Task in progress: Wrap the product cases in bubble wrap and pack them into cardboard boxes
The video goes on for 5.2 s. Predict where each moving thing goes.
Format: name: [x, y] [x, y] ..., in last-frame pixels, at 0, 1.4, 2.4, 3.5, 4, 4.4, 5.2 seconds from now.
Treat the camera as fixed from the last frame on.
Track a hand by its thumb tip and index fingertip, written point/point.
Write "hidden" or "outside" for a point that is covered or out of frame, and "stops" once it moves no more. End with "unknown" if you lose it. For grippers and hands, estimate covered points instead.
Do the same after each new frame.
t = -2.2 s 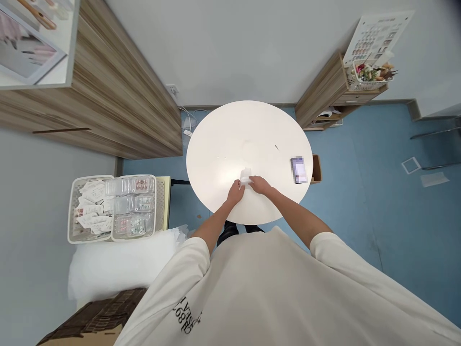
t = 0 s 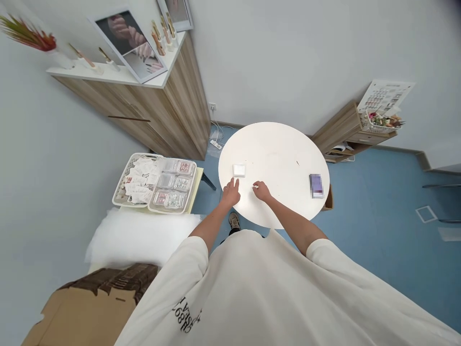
brown cardboard mailer box: [83, 319] [103, 302] [91, 305] [217, 222] [271, 205] [272, 192] [268, 182]
left hand: [238, 193]/[238, 180] [129, 332]/[118, 323] outside/[89, 342] [214, 253]/[221, 234] [270, 225]/[279, 214] [268, 207]/[274, 202] [260, 201]/[265, 191]
right hand: [255, 188]/[253, 186] [141, 308]/[136, 307] [109, 328]/[104, 322] [234, 233]/[226, 224] [290, 221]/[283, 216] [287, 209]/[281, 206] [275, 205]/[274, 193]

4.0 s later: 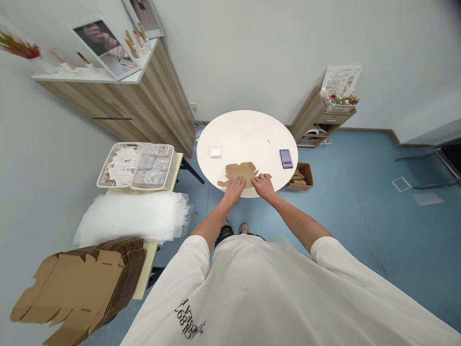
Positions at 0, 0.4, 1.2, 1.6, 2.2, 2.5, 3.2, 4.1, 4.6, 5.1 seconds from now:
brown cardboard mailer box: [242, 175] [243, 162] [243, 153] [245, 148] stops
left hand: [239, 188]/[247, 178] [239, 177]/[245, 172] [235, 176]/[240, 168] [242, 170]/[244, 168] [241, 170]/[244, 168] [242, 170]/[244, 167] [241, 167]/[244, 165] [239, 162]/[241, 156] stops
right hand: [256, 183]/[252, 181] [256, 177]/[253, 176] [249, 178]/[248, 168] [253, 169]/[253, 169] [249, 149]/[249, 147] [248, 150]/[249, 145] [248, 167]/[247, 154] stops

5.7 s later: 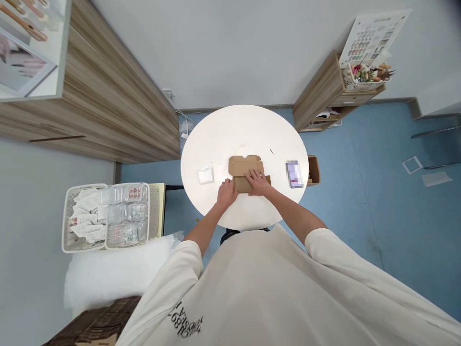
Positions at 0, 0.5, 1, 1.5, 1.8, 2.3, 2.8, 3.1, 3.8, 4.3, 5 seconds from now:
left hand: [236, 190]/[235, 181] [236, 194]/[241, 178] [237, 196]/[242, 179] [237, 197]/[242, 180] [237, 197]/[242, 180] [236, 196]/[242, 180] [237, 196]/[242, 180] [236, 196]/[242, 180] [236, 195]/[241, 180] [227, 185]/[225, 176] [209, 178]/[201, 174]
right hand: [248, 196]/[245, 173] [251, 194]/[250, 174] [266, 189]/[265, 177] [257, 186]/[260, 176] [258, 186]/[259, 188] [260, 184]/[260, 188] [261, 185]/[261, 187] [260, 185]/[260, 186] [254, 193]/[253, 176] stops

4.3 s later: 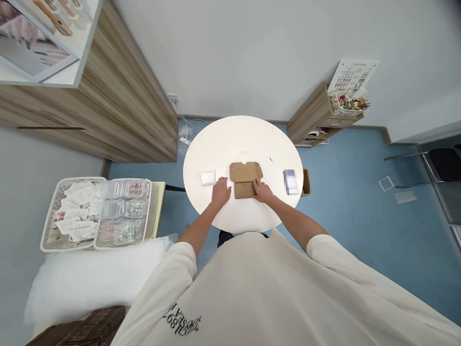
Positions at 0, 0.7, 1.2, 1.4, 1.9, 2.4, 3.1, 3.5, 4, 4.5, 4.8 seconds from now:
bubble-wrapped product case: [207, 177] [209, 177] [219, 177] [233, 178] [252, 189] stops
brown cardboard mailer box: [246, 179] [245, 179] [246, 179] [246, 179] [246, 178] [247, 177] [248, 181] [247, 180] [248, 182] [249, 188] [251, 189]
left hand: [230, 188]/[228, 179] [211, 180]/[204, 175] [216, 183]/[212, 177] [229, 182]/[227, 176] [247, 191]/[250, 186] [245, 187]/[240, 181] [236, 172]/[236, 178] [237, 171]/[237, 178] [230, 165]/[232, 173] [238, 181]/[237, 182] [239, 183]/[237, 183]
right hand: [255, 197]/[252, 182] [255, 196]/[252, 181] [255, 197]/[252, 181] [255, 196]/[253, 181] [255, 196]/[255, 177] [255, 197]/[254, 179] [261, 174]/[258, 176] [264, 171]/[258, 176] [270, 167]/[263, 173] [262, 180]/[260, 181] [262, 181]/[260, 181]

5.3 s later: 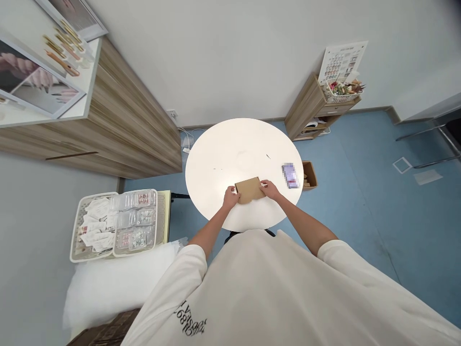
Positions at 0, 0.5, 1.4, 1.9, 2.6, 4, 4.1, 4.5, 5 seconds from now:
brown cardboard mailer box: [249, 190] [249, 190] [247, 183] [245, 178] [245, 177] [244, 192] [244, 192] [243, 194] [246, 196]
left hand: [241, 194]/[235, 188] [239, 201]/[236, 194] [241, 192]/[235, 180] [237, 183]/[233, 175] [233, 180]/[236, 173] [234, 207]/[236, 194] [235, 208]/[235, 195] [236, 209]/[234, 196] [240, 206]/[237, 197]
right hand: [261, 188]/[260, 183] [263, 194]/[263, 187] [259, 187]/[258, 178] [259, 181]/[256, 173] [258, 178]/[254, 172] [256, 202]/[254, 193] [255, 203]/[254, 194] [251, 205]/[251, 197] [256, 203]/[257, 196]

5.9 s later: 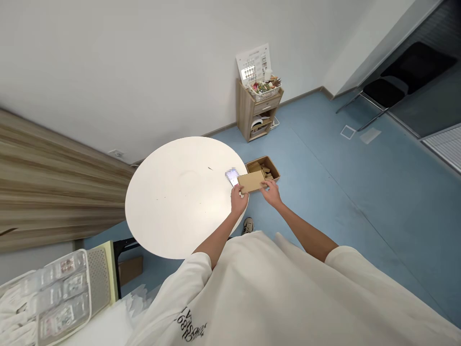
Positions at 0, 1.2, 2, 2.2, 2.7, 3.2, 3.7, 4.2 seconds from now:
left hand: [245, 194]/[243, 187] [239, 195]/[238, 185] [185, 227]/[183, 216] [180, 233]/[177, 222] [192, 254]/[188, 243] [169, 283]/[163, 273] [111, 314]/[106, 302] [39, 331]/[32, 318]
right hand: [261, 188]/[261, 184] [251, 188]/[248, 184] [200, 216]/[196, 212] [195, 221]/[191, 217] [204, 239]/[199, 236] [183, 263]/[177, 261] [126, 290]/[120, 289] [61, 310]/[56, 309]

